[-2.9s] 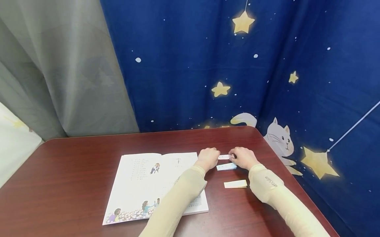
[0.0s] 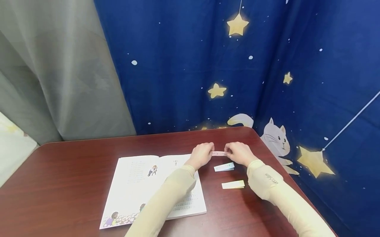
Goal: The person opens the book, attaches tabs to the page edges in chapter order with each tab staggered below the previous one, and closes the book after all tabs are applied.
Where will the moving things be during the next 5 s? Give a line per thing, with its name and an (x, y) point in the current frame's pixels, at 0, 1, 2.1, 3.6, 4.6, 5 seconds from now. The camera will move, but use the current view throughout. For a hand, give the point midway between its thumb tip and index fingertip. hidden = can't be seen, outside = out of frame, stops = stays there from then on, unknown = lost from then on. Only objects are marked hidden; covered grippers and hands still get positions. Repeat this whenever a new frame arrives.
pink sticky tab pad: (219, 153) (204, 154) (198, 161) (189, 165) (188, 168) (187, 170)
left hand: (208, 152) (191, 154) (185, 162) (176, 170) stops
right hand: (222, 154) (207, 155) (200, 160) (194, 165) (195, 167) (195, 169)

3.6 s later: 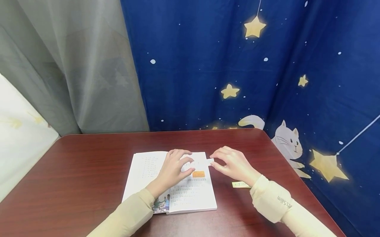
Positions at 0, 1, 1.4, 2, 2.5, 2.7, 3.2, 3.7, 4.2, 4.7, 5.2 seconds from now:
pink sticky tab pad: (203, 162) (202, 165) (201, 167) (208, 161) (218, 155) (220, 154) (226, 148) (229, 148) (231, 152) (232, 156) (232, 157)
single pink sticky tab: hidden (203, 164) (202, 165) (212, 158) (224, 152) (228, 151) (236, 151) (242, 153) (245, 154) stops
left hand: (190, 166) (191, 168) (191, 168) (195, 162) (206, 155) (209, 154) (216, 149) (220, 150) (221, 154) (222, 157) (221, 159)
right hand: (207, 162) (208, 165) (208, 166) (221, 160) (232, 155) (237, 154) (244, 153) (250, 156) (253, 157) stops

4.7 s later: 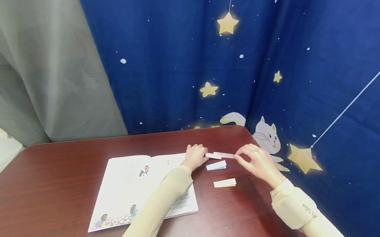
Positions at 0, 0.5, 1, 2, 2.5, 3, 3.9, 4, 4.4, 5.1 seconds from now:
single pink sticky tab: (224, 155) (225, 156) (224, 156) (204, 155) (192, 154) (192, 157) (192, 159) stops
left hand: (203, 158) (203, 159) (203, 160) (170, 149) (166, 154) (171, 158) (177, 164) (177, 164) (179, 166) (180, 168)
right hand: (233, 157) (233, 158) (232, 159) (211, 156) (198, 154) (196, 156) (196, 157) stops

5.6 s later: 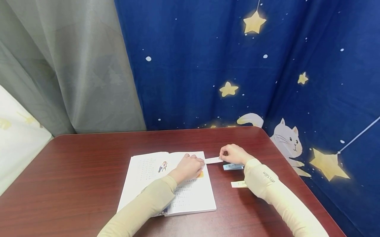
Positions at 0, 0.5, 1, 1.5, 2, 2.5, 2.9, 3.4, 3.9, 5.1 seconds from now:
left hand: (200, 167) (199, 167) (199, 168) (200, 168) (201, 168) (200, 168) (195, 164) (180, 161) (170, 167) (179, 210)
right hand: (217, 159) (217, 159) (217, 160) (218, 160) (218, 160) (218, 160) (220, 156) (219, 156) (216, 163) (208, 201)

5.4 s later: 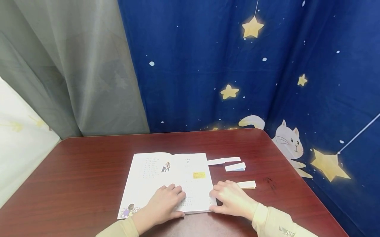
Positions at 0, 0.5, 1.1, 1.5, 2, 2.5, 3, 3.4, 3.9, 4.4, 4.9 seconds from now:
single pink sticky tab: (216, 161) (216, 161) (214, 163) (211, 166) (205, 151) (161, 134) (133, 157) (130, 163) (127, 166) stops
left hand: (180, 208) (180, 207) (179, 205) (178, 201) (172, 195) (160, 186) (153, 187) (159, 195) (171, 203) (178, 208) (177, 208)

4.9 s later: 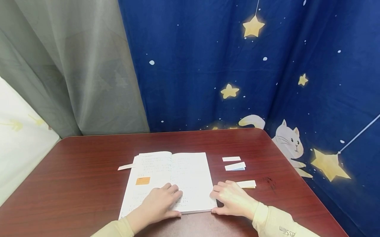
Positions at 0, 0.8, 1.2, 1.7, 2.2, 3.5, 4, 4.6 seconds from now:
left hand: (177, 208) (177, 205) (176, 205) (182, 201) (167, 190) (162, 197) (179, 206) (179, 203)

